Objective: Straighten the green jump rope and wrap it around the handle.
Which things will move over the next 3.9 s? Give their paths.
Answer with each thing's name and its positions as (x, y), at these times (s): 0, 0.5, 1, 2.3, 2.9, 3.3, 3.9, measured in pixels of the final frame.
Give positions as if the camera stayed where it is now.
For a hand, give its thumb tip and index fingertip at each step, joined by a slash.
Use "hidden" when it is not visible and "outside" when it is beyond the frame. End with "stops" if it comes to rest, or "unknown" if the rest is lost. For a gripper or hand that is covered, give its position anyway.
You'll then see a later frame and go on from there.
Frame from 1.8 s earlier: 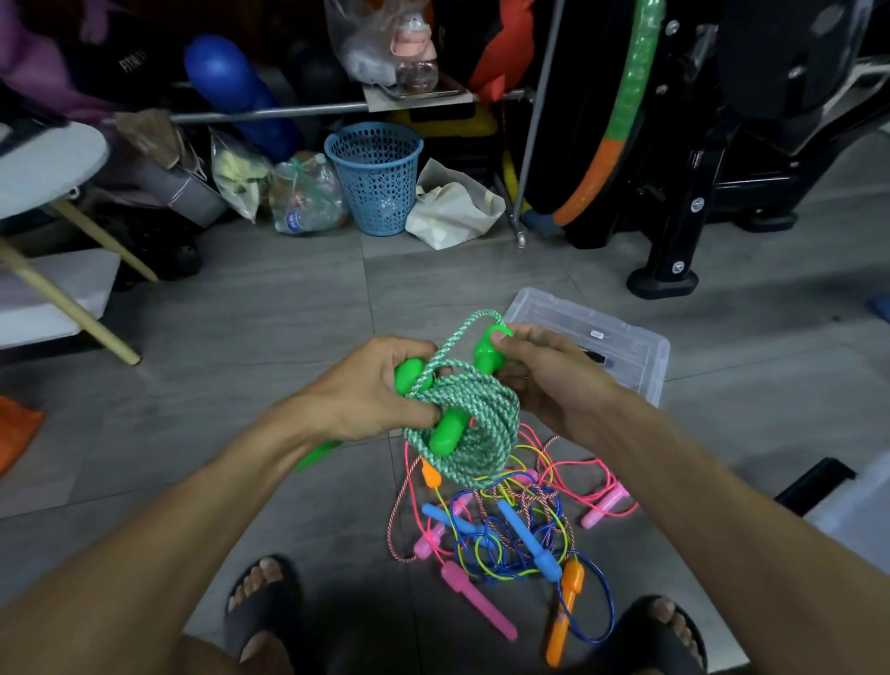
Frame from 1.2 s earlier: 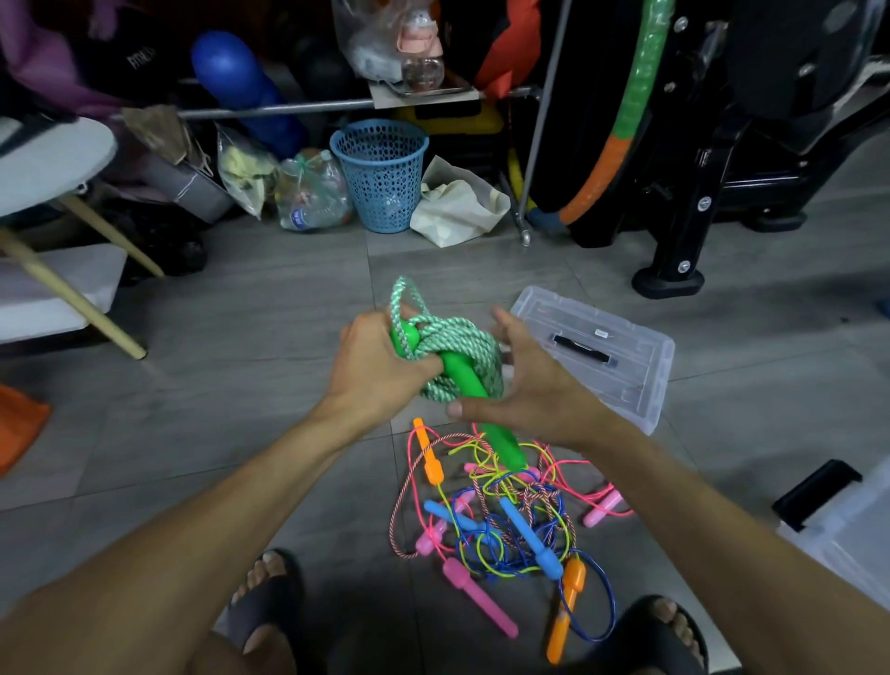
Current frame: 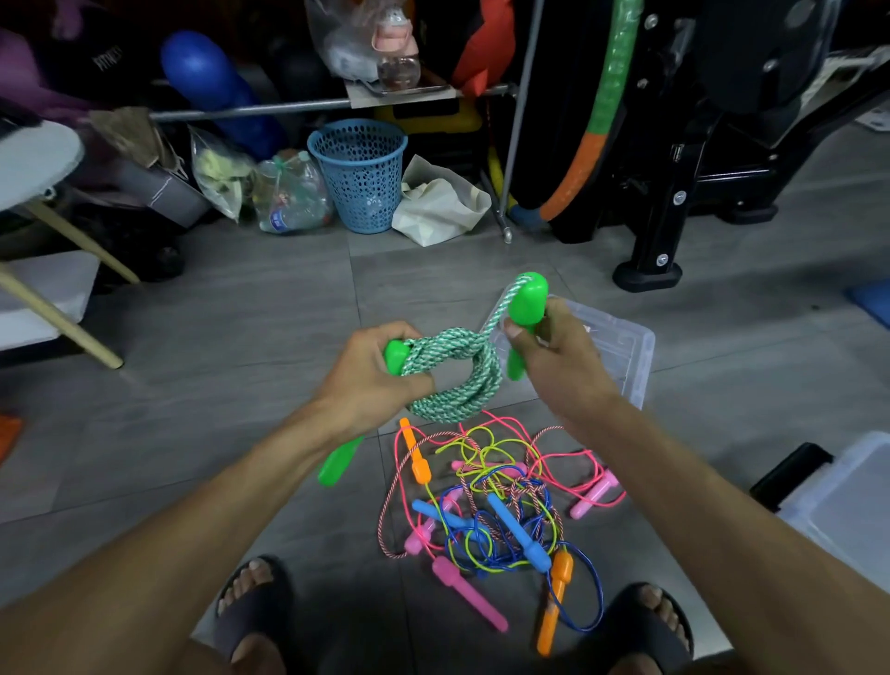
green jump rope with green handles: (452, 373) (454, 357) (468, 354) (440, 323) (465, 324) (461, 318) (419, 330)
left hand: (439, 381)/(433, 363) (440, 364)/(437, 346) (459, 365)/(447, 337) (444, 333)/(420, 325) (472, 361)/(456, 336) (460, 336)/(454, 327) (421, 330)/(406, 332)
right hand: (505, 326)/(510, 326) (515, 309)/(509, 314) (525, 305)/(529, 283) (452, 371)/(464, 368) (473, 344)/(476, 356) (475, 364)/(488, 350) (498, 376)/(482, 381)

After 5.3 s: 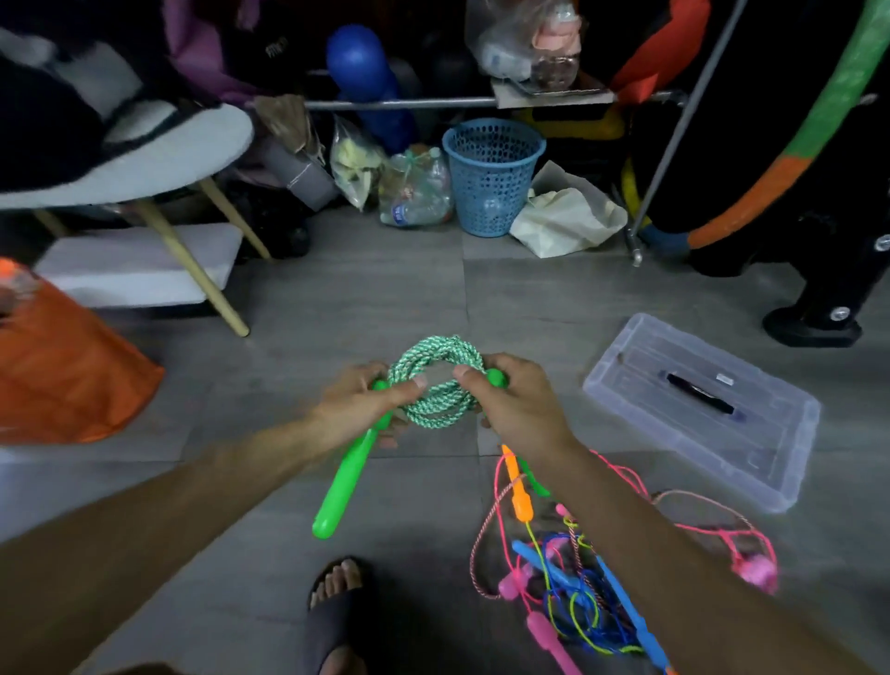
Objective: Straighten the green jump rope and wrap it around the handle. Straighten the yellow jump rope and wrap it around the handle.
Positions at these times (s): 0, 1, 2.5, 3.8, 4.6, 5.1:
green jump rope with green handles: (437, 380) (304, 429) stops
yellow jump rope with orange handles: (549, 564) (549, 564) (569, 435) hidden (788, 606) hidden
blue jump rope with blue handles: (591, 596) (591, 596) (591, 596) (640, 563) (660, 525) (662, 542)
left hand: (428, 381)/(421, 383) (301, 454)/(287, 447) (525, 463)/(538, 450) (525, 408)/(544, 427) (480, 386)/(497, 413) (662, 490)/(630, 444)
right hand: (454, 365)/(457, 377) (311, 404)/(326, 398) (556, 468)/(561, 476) (617, 486)/(619, 495) (725, 388)/(717, 417) (704, 366)/(696, 408)

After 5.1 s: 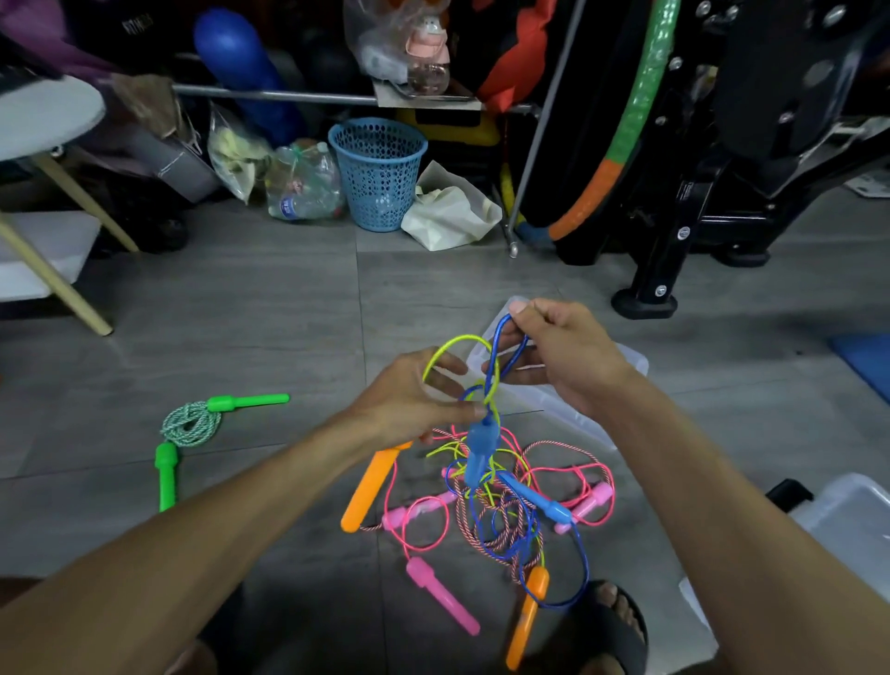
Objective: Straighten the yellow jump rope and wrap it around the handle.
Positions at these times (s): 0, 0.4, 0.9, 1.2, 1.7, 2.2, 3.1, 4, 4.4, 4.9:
yellow jump rope with orange handles: (438, 376) (440, 360) (454, 372) (457, 414) (458, 369) (411, 350) (412, 325) (378, 355) (403, 370) (373, 325)
blue jump rope with blue handles: (494, 452) (486, 439) (485, 430) (519, 390) (564, 398) (488, 504) (512, 493) (493, 475) (483, 491) (483, 491)
left hand: (486, 406)/(468, 376) (457, 367)/(468, 363) (471, 380)/(479, 366) (455, 378)/(468, 385) (417, 344)/(430, 354) (395, 311)/(407, 324) (404, 294)/(440, 288) (360, 342)/(358, 373) (428, 358)/(439, 388) (375, 283)/(414, 286)
right hand: (510, 302)/(504, 335) (539, 307)/(540, 323) (503, 350)/(490, 358) (577, 286)/(568, 286) (641, 365)/(627, 365) (463, 416)/(447, 370) (451, 403)/(445, 410) (553, 403)/(531, 399) (428, 422)/(401, 370) (467, 408)/(446, 412)

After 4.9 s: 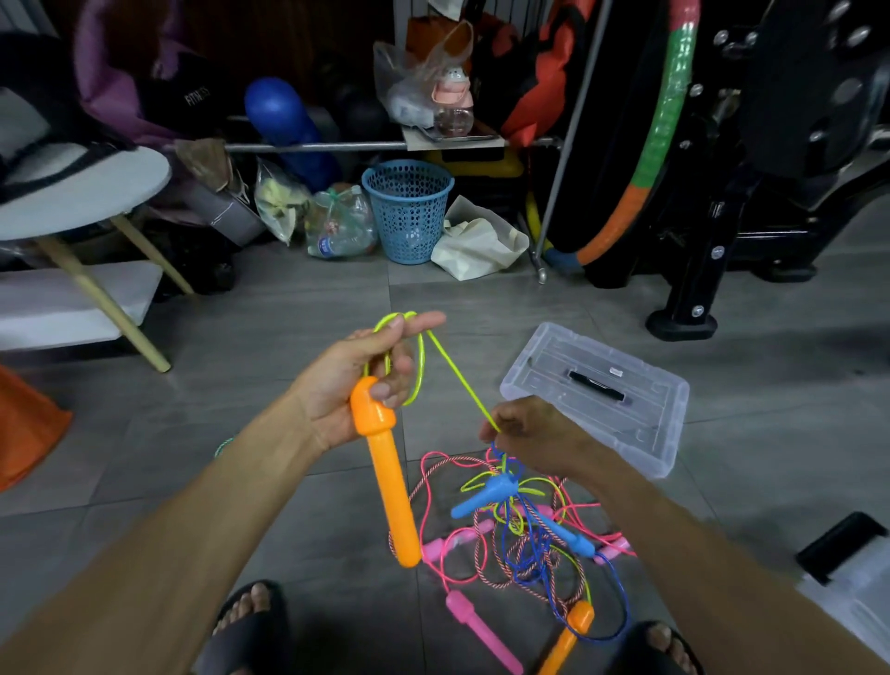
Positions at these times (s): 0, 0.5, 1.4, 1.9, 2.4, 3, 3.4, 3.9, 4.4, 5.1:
yellow jump rope with orange handles: (410, 362) (431, 381) (411, 385) (364, 377) (385, 364) (372, 359) (424, 370) (411, 355) (414, 362) (416, 378)
blue jump rope with blue handles: (521, 518) (521, 518) (466, 441) (468, 408) (476, 420) (478, 412) (495, 423) (489, 391) (456, 413) (491, 394)
left hand: (413, 326)/(448, 326) (420, 400)/(461, 375) (443, 384)/(431, 392) (392, 378)/(386, 389) (422, 371)/(404, 376) (412, 357)/(394, 364) (467, 396)/(460, 375) (447, 358)/(431, 368) (451, 361)/(430, 360) (442, 386)/(449, 387)
right hand: (501, 439)/(481, 443) (456, 458)/(434, 446) (486, 427)/(463, 384) (494, 378)/(475, 369) (466, 375)/(457, 400) (447, 394)/(453, 407) (480, 401)/(476, 394) (521, 395)/(520, 396) (470, 417)/(460, 396) (491, 374)/(505, 329)

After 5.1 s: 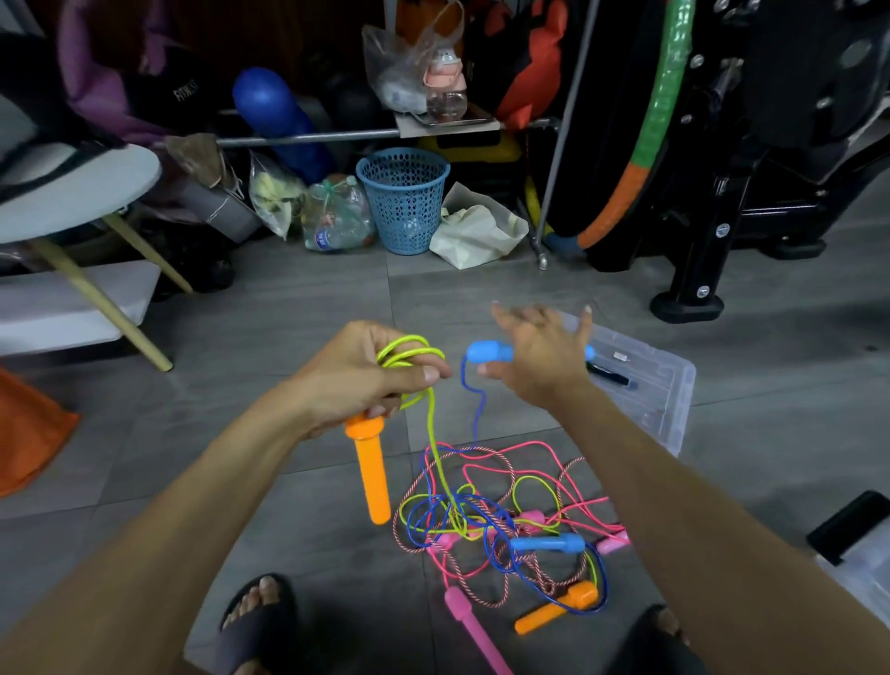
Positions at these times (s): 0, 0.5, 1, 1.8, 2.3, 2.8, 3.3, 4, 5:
yellow jump rope with orange handles: (407, 369) (386, 363) (421, 399) (391, 373) (440, 408) (362, 341) (389, 350) (438, 383) (427, 380)
blue jump rope with blue handles: (487, 383) (492, 540) stops
left hand: (434, 376)/(442, 377) (404, 362)/(421, 366) (437, 385)/(467, 395) (419, 373)/(437, 366) (474, 423)/(491, 421) (369, 306)/(392, 300) (416, 354)/(428, 361) (464, 369)/(497, 371) (451, 402)/(441, 416)
right hand: (487, 363)/(501, 316) (491, 427)/(489, 434) (524, 349)/(540, 357) (444, 405)/(448, 432) (478, 346)/(493, 337) (521, 345)/(524, 339) (443, 423)/(451, 442) (499, 329)/(516, 332) (465, 407)/(455, 399)

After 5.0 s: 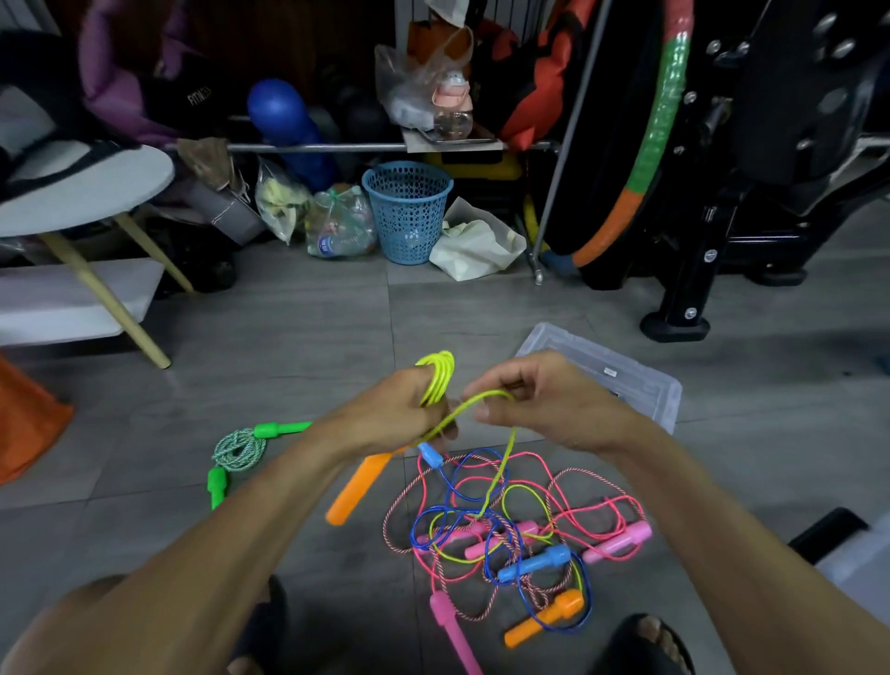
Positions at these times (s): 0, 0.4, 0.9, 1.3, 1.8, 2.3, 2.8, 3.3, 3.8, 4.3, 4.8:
yellow jump rope with orange handles: (435, 383) (446, 425) (391, 353) (371, 349) (413, 381) (462, 430) (429, 382) (392, 363) (399, 348) (453, 425) (423, 367)
left hand: (455, 405)/(446, 418) (496, 398)/(485, 449) (402, 316)/(427, 308) (395, 323)/(389, 311) (446, 359)/(439, 377) (485, 371)/(497, 448) (447, 352)/(469, 352) (393, 322)/(416, 323) (426, 327)/(428, 318) (493, 386)/(508, 424) (440, 337)/(459, 339)
right hand: (471, 409)/(462, 401) (475, 378)/(492, 361) (534, 409)/(544, 397) (489, 386)/(505, 415) (465, 438)/(474, 458) (479, 390)/(503, 369) (520, 439)/(517, 435) (504, 435)/(510, 431) (510, 403)/(509, 425) (490, 373)/(493, 374) (533, 440)/(533, 432)

